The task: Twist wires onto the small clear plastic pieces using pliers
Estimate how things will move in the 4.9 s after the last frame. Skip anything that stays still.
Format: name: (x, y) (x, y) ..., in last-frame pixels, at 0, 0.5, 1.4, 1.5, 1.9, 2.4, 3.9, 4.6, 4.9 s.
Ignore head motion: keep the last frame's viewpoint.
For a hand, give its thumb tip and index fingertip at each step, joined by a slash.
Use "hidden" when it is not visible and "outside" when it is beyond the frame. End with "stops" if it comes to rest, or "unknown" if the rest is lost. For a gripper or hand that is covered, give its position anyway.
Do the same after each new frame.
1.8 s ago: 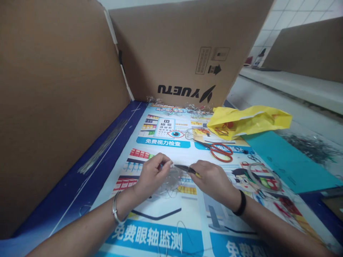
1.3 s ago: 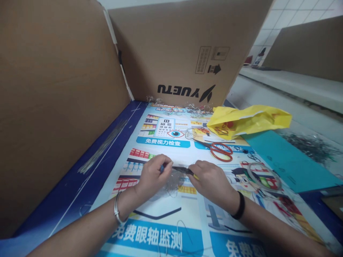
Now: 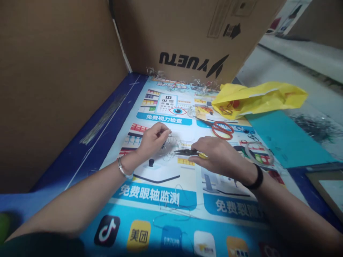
yellow-handled needle-nose pliers: (189, 152) (178, 190) (169, 184) (172, 175) (190, 139) (187, 143) (193, 142) (185, 146) (184, 146)
small clear plastic piece with wires: (171, 141) (172, 143) (172, 149) (174, 147) (179, 147) (172, 144) (184, 152) (175, 145) (175, 144)
short thin metal wire: (168, 193) (166, 197) (158, 190) (158, 180) (179, 134) (174, 137) (185, 146) (177, 137) (177, 136)
left hand: (169, 132)/(169, 134) (171, 134)/(171, 136) (174, 137)/(174, 139) (175, 139)/(176, 141) (177, 144)/(180, 141) (171, 132)/(175, 133) (183, 143)/(185, 144) (171, 134)/(173, 134) (171, 134)/(174, 133)
right hand: (190, 158)/(193, 152) (182, 199)/(188, 186) (175, 180)/(179, 181) (177, 174)/(182, 171) (190, 142)/(191, 143) (186, 146)/(188, 147) (187, 149)/(184, 149) (186, 149)/(183, 162) (184, 149)/(184, 161)

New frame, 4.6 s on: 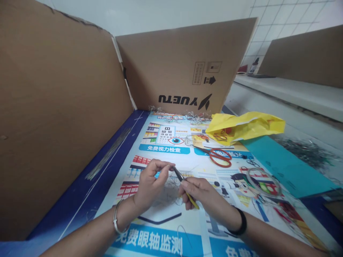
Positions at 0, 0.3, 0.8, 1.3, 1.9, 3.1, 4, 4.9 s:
right hand: (181, 181)/(182, 196) (181, 182)/(182, 195) (181, 182)/(184, 195) (182, 185)/(191, 194) (183, 182)/(191, 193) (183, 182)/(192, 194) (181, 185)/(190, 198) (180, 186)/(191, 198)

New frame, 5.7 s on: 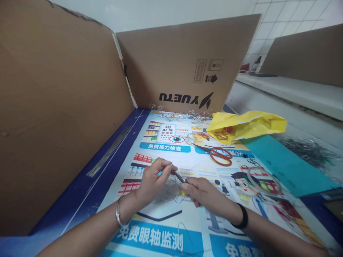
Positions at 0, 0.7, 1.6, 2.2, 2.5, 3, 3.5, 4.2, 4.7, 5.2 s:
left hand: (170, 167)/(173, 168) (171, 167)/(174, 168) (170, 165)/(171, 166) (170, 166)/(172, 166) (171, 166)/(173, 167) (172, 168)/(178, 170) (171, 171)/(174, 178) (172, 169)/(174, 174) stops

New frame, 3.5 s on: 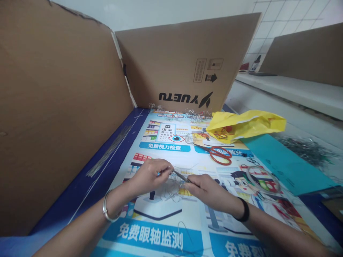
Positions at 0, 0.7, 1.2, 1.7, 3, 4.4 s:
yellow-handled needle-nose pliers: (183, 178) (184, 177) (185, 178) (185, 179) (191, 171) (190, 178)
small clear plastic piece with wires: (173, 178) (174, 176) (174, 177) (173, 178) (175, 178) (179, 183)
left hand: (170, 170)/(173, 177) (172, 169)/(174, 173) (170, 169)/(174, 169) (171, 169)/(174, 172) (173, 170)/(176, 172) (180, 181)/(182, 181)
right hand: (184, 183)/(195, 192) (184, 181)/(192, 191) (184, 182)/(191, 191) (184, 184)/(193, 192) (189, 175)/(193, 176) (191, 179)/(195, 181)

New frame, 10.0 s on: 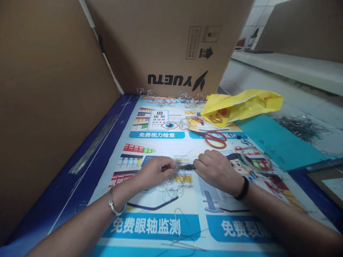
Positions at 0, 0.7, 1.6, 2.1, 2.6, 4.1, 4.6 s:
right hand: (196, 163)/(200, 168) (196, 165)/(199, 169) (192, 168)/(197, 171) stops

